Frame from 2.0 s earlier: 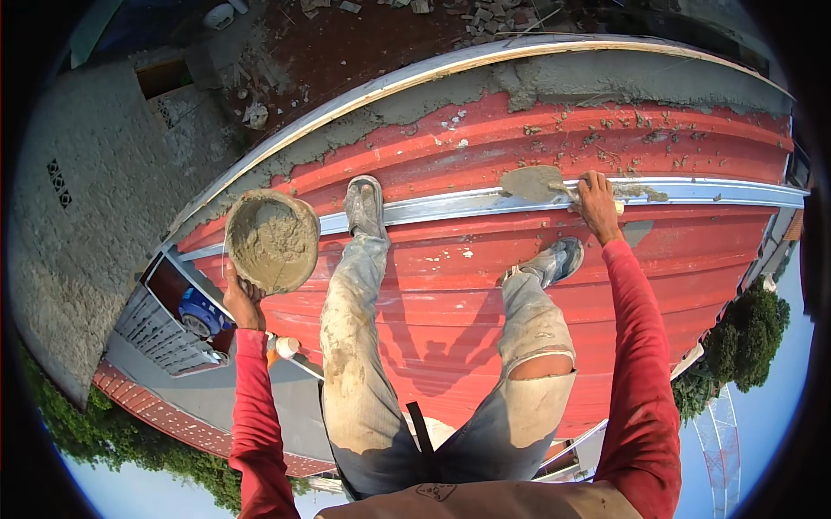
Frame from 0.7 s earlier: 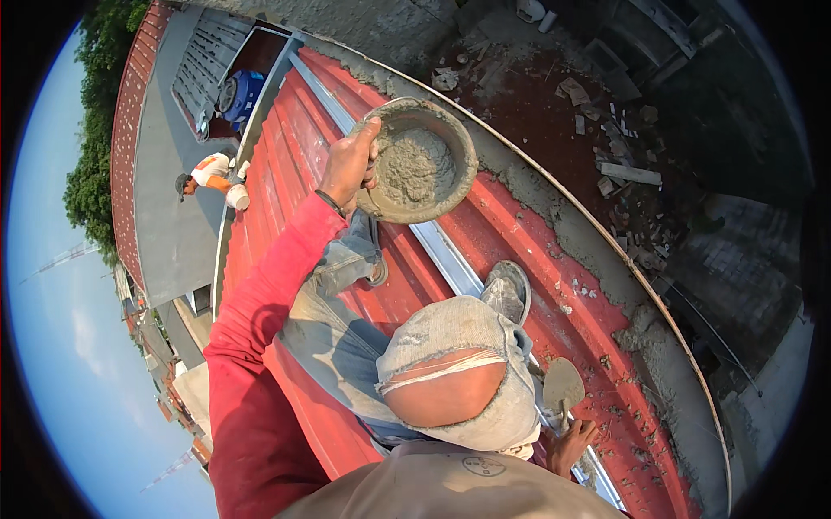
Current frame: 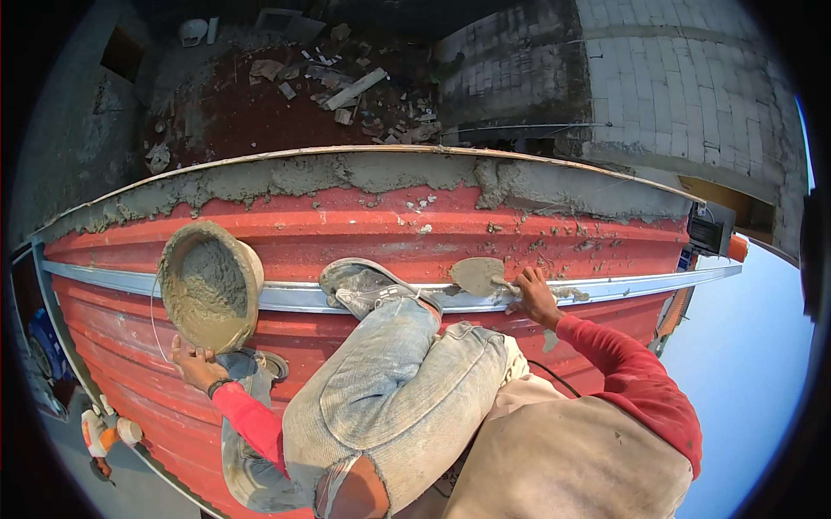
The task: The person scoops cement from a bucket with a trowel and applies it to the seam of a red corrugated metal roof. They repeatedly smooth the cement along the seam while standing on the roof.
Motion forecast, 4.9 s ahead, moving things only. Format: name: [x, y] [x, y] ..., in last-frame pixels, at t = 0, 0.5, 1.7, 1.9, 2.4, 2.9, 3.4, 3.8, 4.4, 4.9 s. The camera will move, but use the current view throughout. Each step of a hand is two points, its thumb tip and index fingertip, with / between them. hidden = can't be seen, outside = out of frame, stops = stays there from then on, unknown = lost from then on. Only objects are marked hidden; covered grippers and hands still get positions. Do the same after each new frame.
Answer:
round cement bucket: [210, 287] [206, 286] [224, 280] [229, 285] [229, 299] [227, 297] [240, 287] [236, 290] stops
metal trowel with wooden handle: [491, 279] [480, 280] [259, 286] [266, 290] [505, 183] [524, 185] [302, 219] [273, 301] [439, 185] [424, 192]
left hand: [170, 346]/[176, 334] [177, 304]/[186, 313] [169, 309]/[179, 299] [176, 322]/[184, 319] [168, 341]/[179, 338] [164, 332]/[172, 334] [178, 314]/[192, 306] [178, 317]/[190, 306] [169, 326]/[181, 328] [165, 323]/[170, 325]
right hand: [509, 311]/[517, 285] [500, 306]/[510, 285] [274, 290]/[278, 282] [291, 296]/[288, 292] [535, 210]/[544, 202] [548, 199]/[561, 200] [342, 240]/[346, 226] [292, 307]/[285, 297] [470, 223]/[474, 208] [447, 221]/[460, 214]

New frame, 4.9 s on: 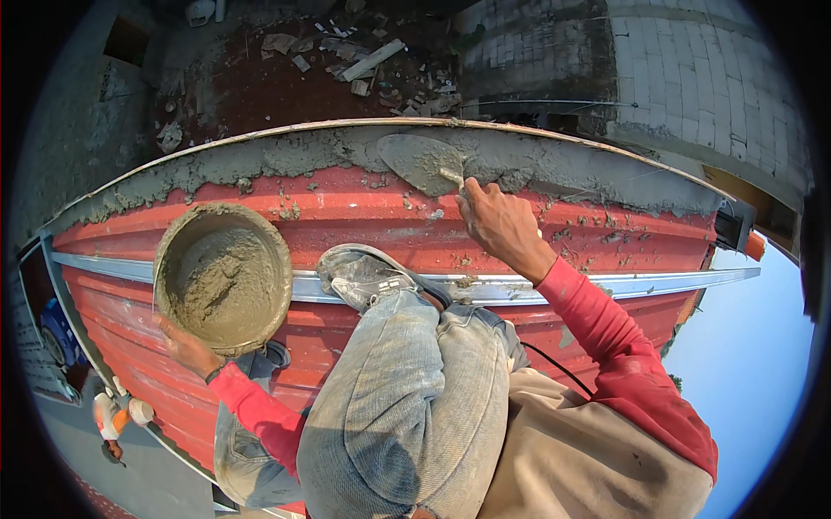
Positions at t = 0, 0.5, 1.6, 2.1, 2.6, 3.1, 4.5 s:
metal trowel with wooden handle: [435, 169] [578, 174] [614, 196] [253, 230] [259, 291] [365, 155] [350, 157]
left hand: [154, 316]/[163, 314] [150, 314]/[157, 314] [149, 313]/[156, 309] [171, 311]/[186, 301] [168, 311]/[183, 294] [160, 318]/[174, 301] [157, 320]/[169, 309]
right hand: [460, 203]/[475, 196] [601, 194]/[613, 197] [638, 228]/[643, 215] [296, 234]/[296, 227] [280, 300]/[281, 291] [417, 198]/[416, 177] [378, 183]/[398, 178]

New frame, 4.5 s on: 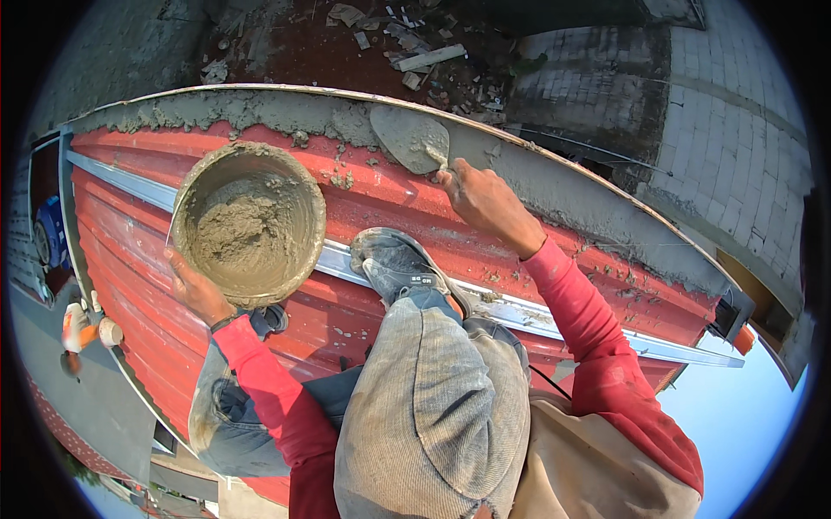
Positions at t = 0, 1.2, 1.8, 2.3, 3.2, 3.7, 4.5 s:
metal trowel with wooden handle: [421, 145] [298, 228] [331, 178] [336, 146] [351, 129] [421, 171] [535, 211]
left hand: [166, 250]/[179, 242] [211, 234]/[219, 225] [165, 269]/[181, 254] [165, 267]/[180, 252] [163, 266]/[174, 257] [161, 273]/[172, 263] [158, 266]/[168, 265]
right hand: [443, 179]/[459, 180] [328, 239]/[321, 226] [386, 231]/[388, 213] [362, 177]/[377, 170] [366, 162]/[384, 159] [453, 224]/[458, 206] [565, 263]/[569, 243]

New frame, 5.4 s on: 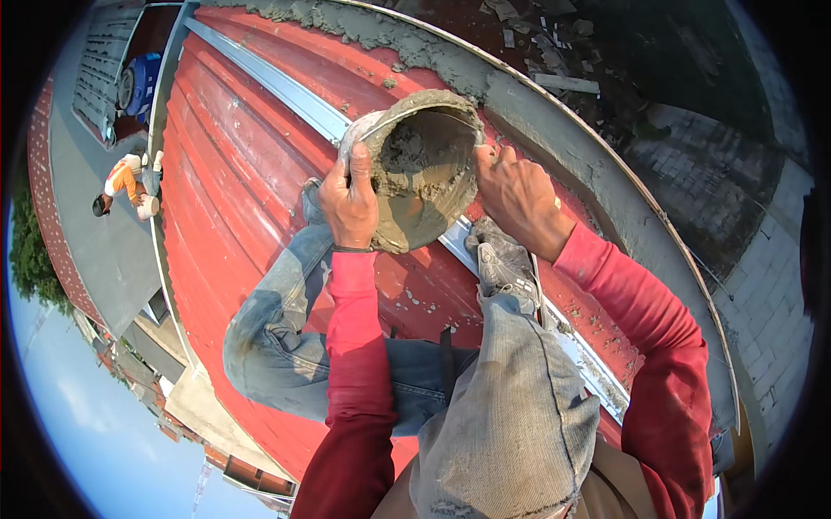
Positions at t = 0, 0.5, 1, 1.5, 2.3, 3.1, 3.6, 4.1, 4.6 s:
round cement bucket: [413, 169] [401, 162] [371, 160] [377, 159] [376, 157] [412, 156] [408, 161] [419, 164] [403, 163]
metal trowel with wooden handle: [457, 140] [406, 192] [489, 85] [455, 72] [453, 79] [466, 129] [407, 183] [466, 130] [405, 186]
left hand: [360, 147]/[359, 152] [312, 153]/[338, 173] [275, 181]/[288, 174] [278, 172]/[299, 166] [278, 171]/[291, 169] [332, 133]/[346, 150] [332, 135]/[346, 147] [376, 130]/[376, 142] [331, 147]/[343, 164]
right hand: [494, 182]/[498, 165] [434, 223]/[430, 211] [499, 147]/[509, 128] [456, 90]/[463, 105] [467, 118]/[475, 117] [493, 192]/[493, 169] [462, 211]/[453, 190] [494, 181]/[493, 164] [434, 215]/[433, 201]

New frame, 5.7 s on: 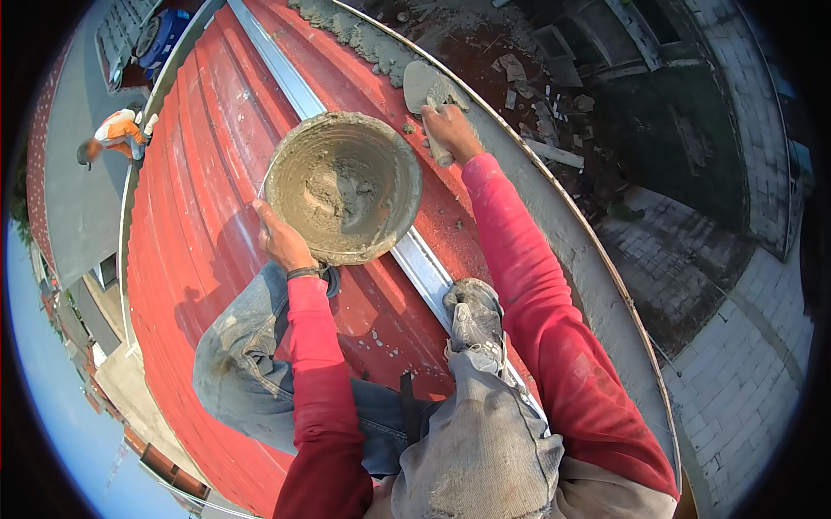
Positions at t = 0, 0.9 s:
metal trowel with wooden handle: [427, 96] [445, 85]

